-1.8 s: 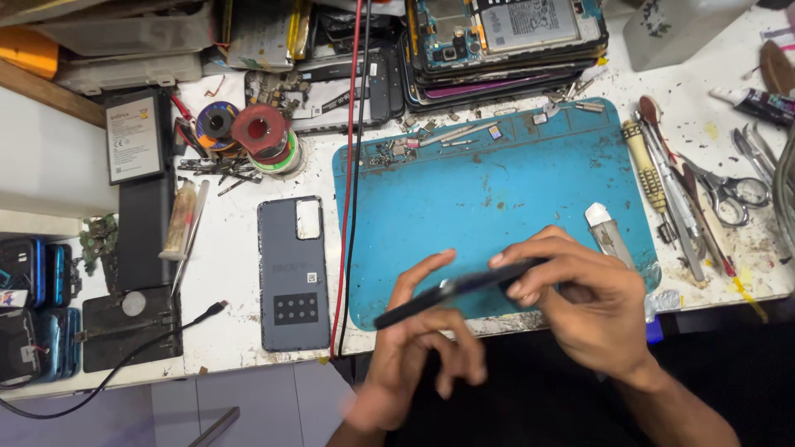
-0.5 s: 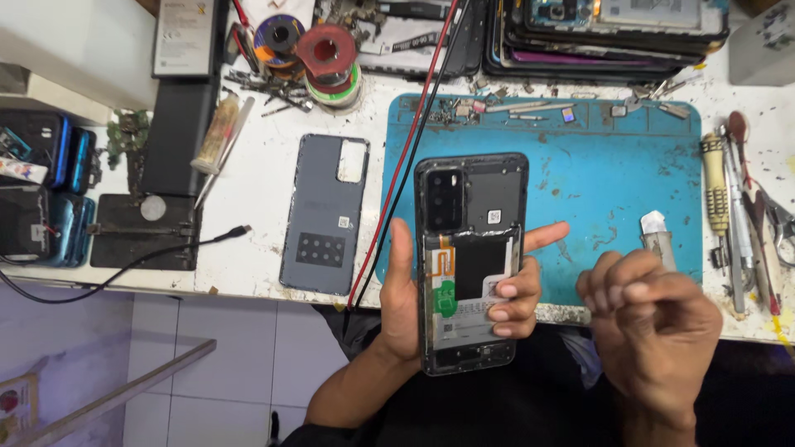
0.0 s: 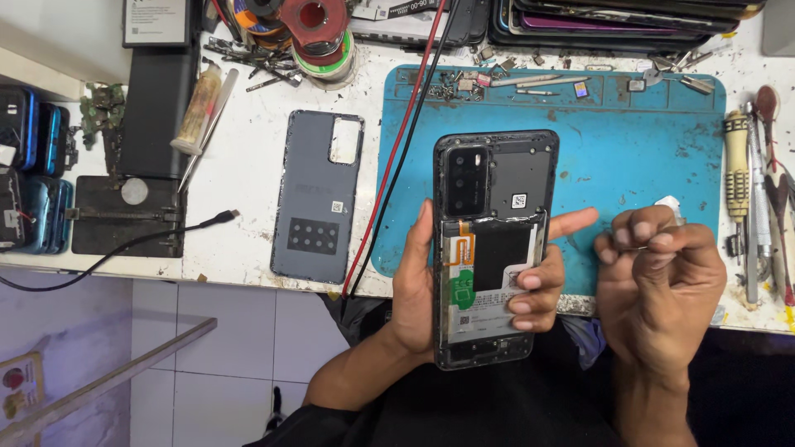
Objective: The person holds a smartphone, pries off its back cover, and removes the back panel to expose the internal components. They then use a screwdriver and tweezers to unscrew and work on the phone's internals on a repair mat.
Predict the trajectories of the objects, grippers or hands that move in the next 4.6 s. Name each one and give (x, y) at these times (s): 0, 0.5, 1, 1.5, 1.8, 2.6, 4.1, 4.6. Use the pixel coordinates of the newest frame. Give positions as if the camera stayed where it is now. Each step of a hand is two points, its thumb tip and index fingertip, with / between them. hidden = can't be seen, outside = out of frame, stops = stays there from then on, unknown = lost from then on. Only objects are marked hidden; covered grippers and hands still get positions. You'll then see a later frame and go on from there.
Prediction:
black smartphone without back cover: (493, 250) (491, 257) (567, 257) (540, 276) (523, 280) (532, 275) (509, 290) (439, 180)
SIM ejector pin: (636, 252) (638, 259) (732, 289) hidden hidden hidden (597, 198) (597, 198)
left hand: (424, 189)/(580, 224) (456, 228)/(535, 230) (530, 293)/(520, 250) (475, 302)/(501, 266) (469, 308)/(497, 267) (466, 298)/(496, 261) (499, 258)/(564, 180) (467, 213)/(481, 177)
right hand: (657, 254)/(652, 256) (660, 258)/(652, 262) (751, 296)/(744, 289) (652, 313)/(657, 306) (591, 292)/(599, 283) (564, 287)/(583, 273) (547, 294)/(571, 269) (576, 236)/(558, 219)

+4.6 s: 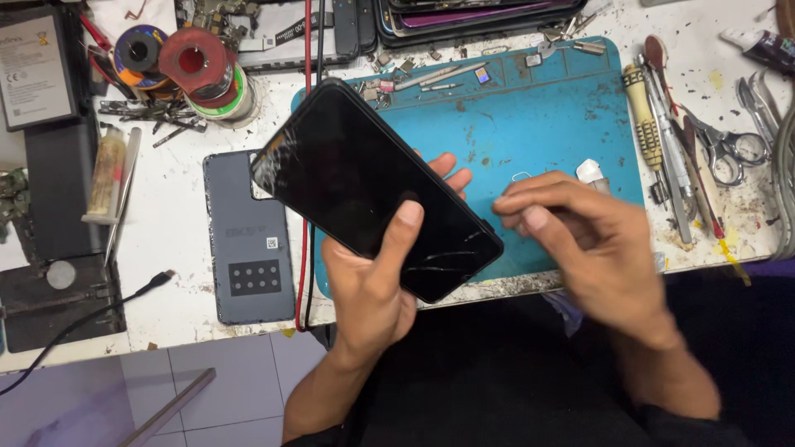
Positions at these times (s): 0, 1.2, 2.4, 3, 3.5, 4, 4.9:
black smartphone without back cover: (376, 190) (407, 173) (396, 193) (384, 201) (316, 292) (263, 314) (220, 351)
SIM card tray: (488, 225) (498, 227) (486, 239) (499, 225) (397, 185) (320, 189) (346, 174)
left hand: (409, 217)/(418, 177) (442, 188)/(455, 149) (427, 203)/(440, 171) (416, 211)/(426, 171) (351, 312)/(352, 268) (216, 350)/(302, 225) (189, 404)/(245, 289)
right hand: (524, 213)/(504, 200) (509, 213)/(506, 217) (500, 218)/(498, 231) (522, 202)/(522, 217) (418, 166)/(421, 165) (363, 145)/(348, 141) (389, 115)/(388, 101)

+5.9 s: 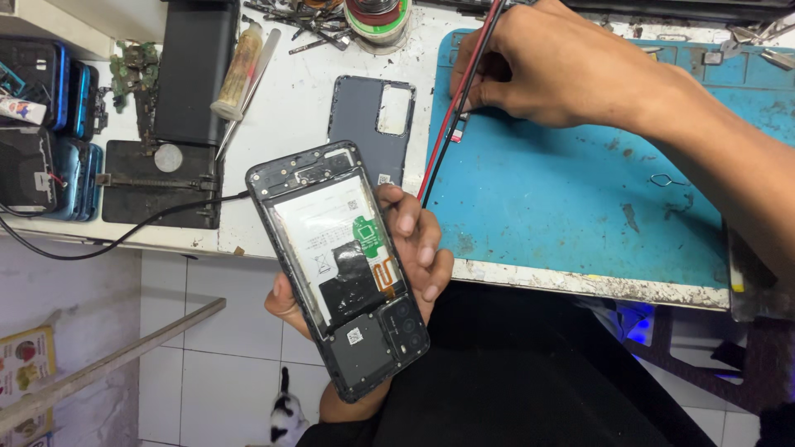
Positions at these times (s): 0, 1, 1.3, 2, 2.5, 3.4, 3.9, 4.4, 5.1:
black smartphone without back cover: (338, 267) (421, 215) (512, 241) (492, 234) (529, 214) (555, 210) (573, 204) (579, 201) (579, 201)
metal utility knife: (739, 267) (739, 267) (739, 267) (739, 267) (736, 233) outside stops
left hand: (264, 282)/(392, 203) (359, 233)/(413, 151) (508, 296)/(446, 161) (479, 298)/(418, 171) (496, 275)/(437, 169) (481, 267)/(467, 152) (497, 271)/(491, 163) (501, 273)/(486, 174) (557, 278)/(581, 211)
right hand: (468, 96)/(459, 88) (610, 153)/(604, 137) (617, 234)/(632, 199) (682, 146)/(690, 124) (672, 277)/(704, 232) (750, 215)/(781, 186) outside (730, 225)/outside (720, 257)/outside

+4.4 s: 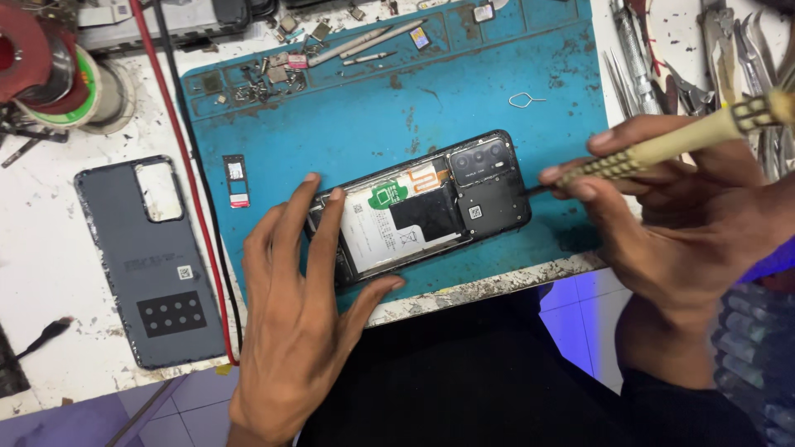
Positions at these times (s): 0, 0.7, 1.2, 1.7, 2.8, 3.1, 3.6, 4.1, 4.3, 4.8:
cream-handled screwdriver: (671, 147) (593, 165) (596, 181) (586, 205) (558, 202) (560, 192) (563, 181) (604, 197) (585, 199) (617, 171)
left hand: (395, 287)/(335, 199) (449, 274)/(445, 202) (471, 265)/(474, 198) (469, 279)/(477, 225) (443, 253)/(488, 199) (461, 249)/(492, 198) (455, 263)/(489, 210) (443, 270)/(483, 218) (437, 263)/(480, 218) (461, 256)/(454, 207)
right hand: (586, 169)/(668, 108) (582, 210)/(662, 150) (615, 222)/(634, 196) (639, 229)/(631, 200) (608, 179)/(616, 147) (616, 175)/(628, 137) (614, 179)/(617, 144) (615, 209)/(632, 173) (613, 196)/(654, 160) (567, 185)/(715, 107)

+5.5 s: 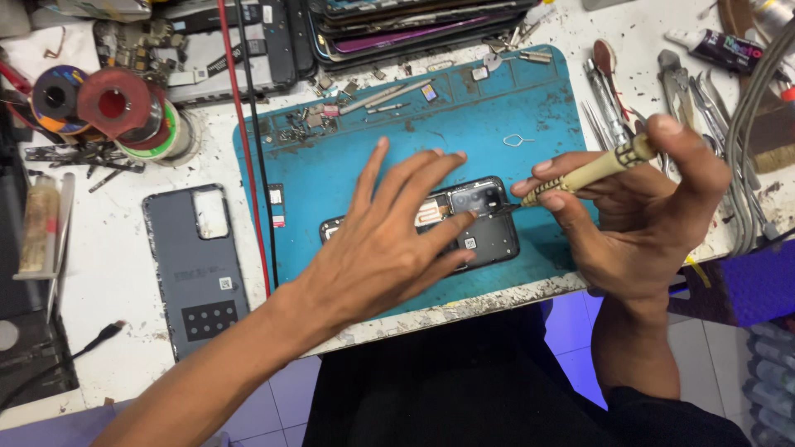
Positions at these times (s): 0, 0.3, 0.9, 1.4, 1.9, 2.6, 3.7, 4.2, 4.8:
cream-handled screwdriver: (590, 173) (606, 166) (646, 149) (605, 162) (607, 169) (601, 174) (566, 200) (549, 181) (587, 161)
left hand: (473, 265)/(467, 220) (475, 238)/(465, 219) (480, 196)/(466, 192) (466, 222)/(458, 190) (477, 233)/(476, 189) (476, 235)/(473, 192) (477, 234)/(473, 195) (481, 238)/(478, 195) (486, 243)/(472, 212)
right hand: (550, 186)/(649, 128) (566, 171)/(685, 130) (605, 164)/(635, 137) (565, 175)/(711, 120) (561, 188)/(681, 147) (557, 184)/(665, 151) (560, 209)/(617, 167) (551, 218)/(582, 144) (555, 188)/(621, 98)

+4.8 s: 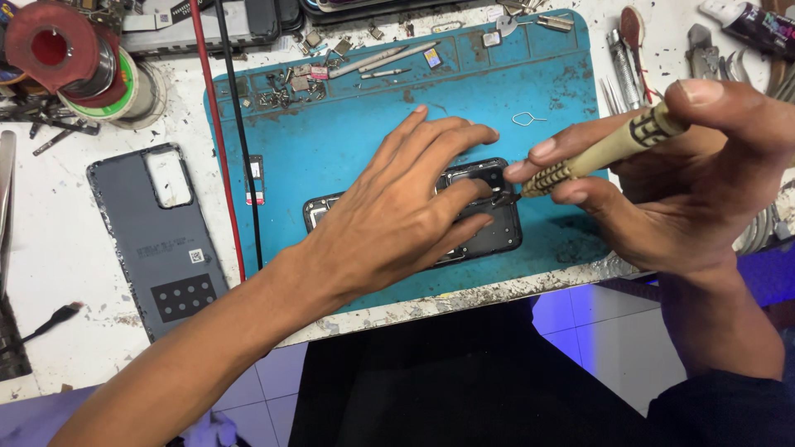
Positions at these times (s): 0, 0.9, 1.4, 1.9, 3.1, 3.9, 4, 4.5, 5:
cream-handled screwdriver: (605, 150) (632, 133) (571, 165) (559, 185) (515, 202) (496, 194) (509, 196) (519, 202) (535, 195)
left hand: (483, 231)/(470, 198) (488, 249)/(481, 180) (463, 271)/(464, 187) (465, 270)/(474, 176) (485, 231)/(503, 126) (509, 232)/(505, 117) (510, 243)/(495, 105) (467, 262)/(490, 131) (468, 265)/(491, 134)
right hand: (563, 177)/(657, 80) (565, 157)/(700, 67) (520, 196)/(539, 148) (529, 199)/(516, 182) (556, 197)/(540, 199) (535, 218)/(525, 195) (544, 215)/(533, 192) (558, 207)/(540, 195) (565, 186)/(553, 156)

